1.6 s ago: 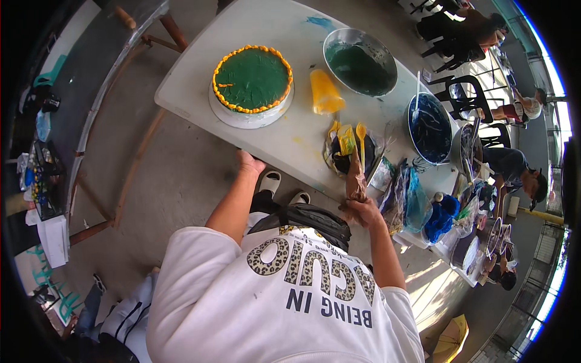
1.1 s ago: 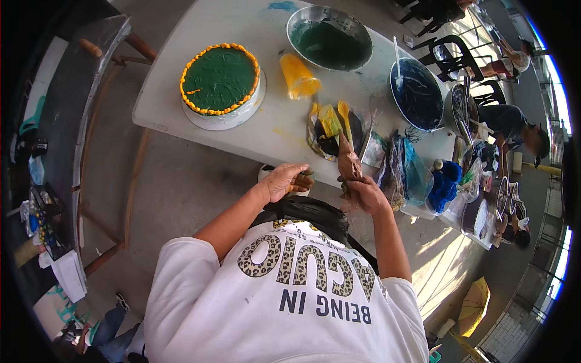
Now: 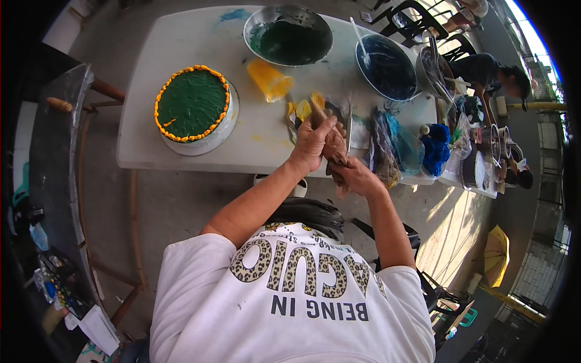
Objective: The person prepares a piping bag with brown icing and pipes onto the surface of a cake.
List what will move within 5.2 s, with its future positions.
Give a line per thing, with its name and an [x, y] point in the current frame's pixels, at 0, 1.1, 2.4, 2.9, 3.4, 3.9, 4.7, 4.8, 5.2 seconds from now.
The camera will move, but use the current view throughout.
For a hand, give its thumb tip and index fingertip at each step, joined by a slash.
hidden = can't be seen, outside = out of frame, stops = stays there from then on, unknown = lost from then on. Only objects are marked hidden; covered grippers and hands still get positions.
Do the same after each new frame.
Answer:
brown icing piping bag: [332, 141] [304, 141] [210, 132] [219, 138] [220, 141] [228, 146] [223, 135] [223, 134] [234, 136]
left hand: [333, 119]/[330, 116] [306, 125]/[301, 119] [209, 113]/[209, 107] [217, 113]/[220, 108] [218, 118]/[223, 114] [233, 125]/[231, 124] [222, 117]/[221, 121] [221, 118]/[222, 120] [228, 117]/[235, 115]
right hand: [330, 166]/[332, 174] [307, 172]/[305, 173] [227, 145]/[222, 156] [221, 159]/[231, 163] [221, 167]/[228, 171] [241, 171]/[242, 165] [238, 160]/[241, 124] [239, 159]/[239, 125] [241, 163]/[252, 131]

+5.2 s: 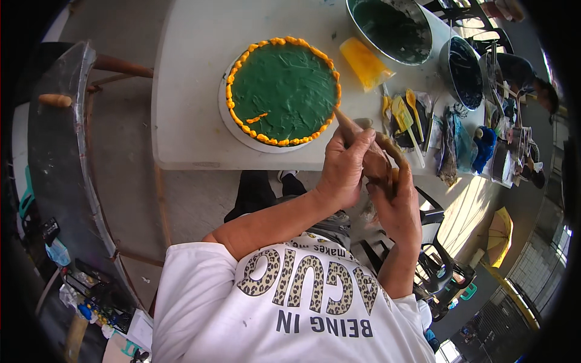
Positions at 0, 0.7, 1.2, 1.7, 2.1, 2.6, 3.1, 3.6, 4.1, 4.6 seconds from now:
brown icing piping bag: [370, 154] [368, 146] [364, 147] [372, 140] [386, 135] [386, 130] [394, 129] [369, 117] [362, 119] [346, 113]
left hand: [370, 132]/[368, 125] [366, 112]/[366, 110] [358, 108]/[360, 108] [355, 103]/[364, 104] [363, 100]/[373, 85] [383, 124]/[376, 87] [375, 118]/[376, 89] [386, 138]/[384, 103] [379, 135]/[376, 106] [375, 125]/[368, 106]
right hand: [378, 187]/[391, 151] [381, 199]/[385, 189] [376, 209]/[376, 207] [420, 219]/[396, 229] [420, 200]/[402, 218] [437, 199]/[397, 190] [434, 196]/[416, 182] [414, 192]/[390, 170] [414, 193]/[391, 185] [387, 156]/[371, 140]

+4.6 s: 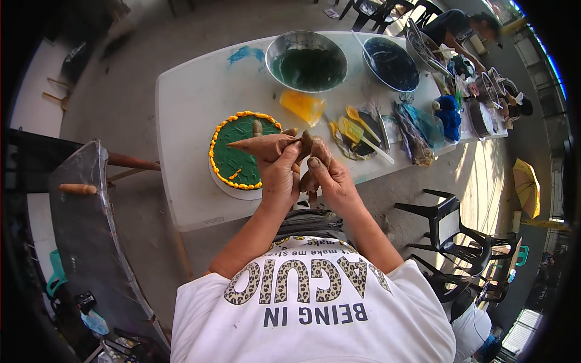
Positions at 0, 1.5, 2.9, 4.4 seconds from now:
brown icing piping bag: [275, 147] [276, 151] [259, 151] [255, 150]
left hand: [298, 146]/[288, 136] [278, 144]/[276, 142] [248, 140]/[257, 138] [235, 143]/[247, 136]
right hand: [314, 161]/[302, 157] [303, 165]/[302, 149] [279, 164]/[274, 151] [277, 163]/[272, 150]

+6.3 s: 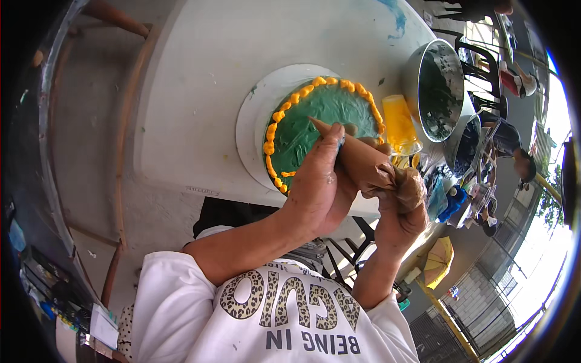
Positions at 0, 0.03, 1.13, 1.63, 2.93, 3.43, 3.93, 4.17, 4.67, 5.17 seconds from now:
right hand: [376, 190]/[393, 174] [376, 190]/[393, 174] [373, 191]/[388, 178] [368, 191]/[384, 179] [369, 198]/[385, 185] [370, 196]/[385, 182] [369, 195]/[382, 183] [368, 194]/[382, 184] [367, 198]/[381, 187] [367, 198]/[381, 189]

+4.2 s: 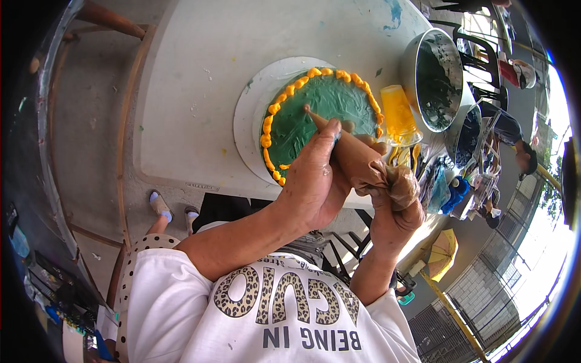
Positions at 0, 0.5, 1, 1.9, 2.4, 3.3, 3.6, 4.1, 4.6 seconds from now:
right hand: [368, 185]/[382, 175] [367, 189]/[381, 178] [367, 190]/[381, 179] [376, 185]/[387, 175] [374, 183]/[388, 171] [373, 180]/[389, 168] [378, 179]/[390, 166] stops

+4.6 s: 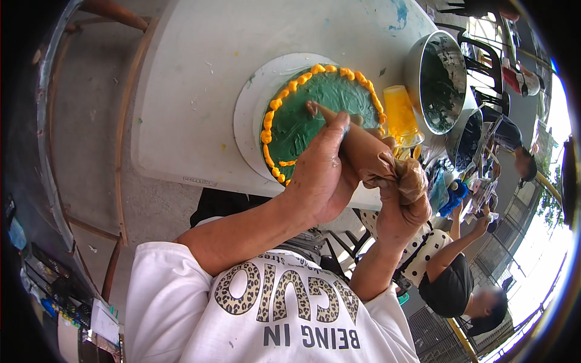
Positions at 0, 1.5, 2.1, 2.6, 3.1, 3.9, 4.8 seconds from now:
brown icing piping bag: [368, 152] [370, 148] [368, 146] [365, 149] [364, 148] [369, 142] [370, 140]
right hand: [379, 178]/[393, 165] [381, 173]/[395, 160] [379, 170]/[395, 157] [376, 173]/[393, 160] [375, 171]/[391, 160] [382, 166]/[398, 154] [383, 164]/[399, 151]

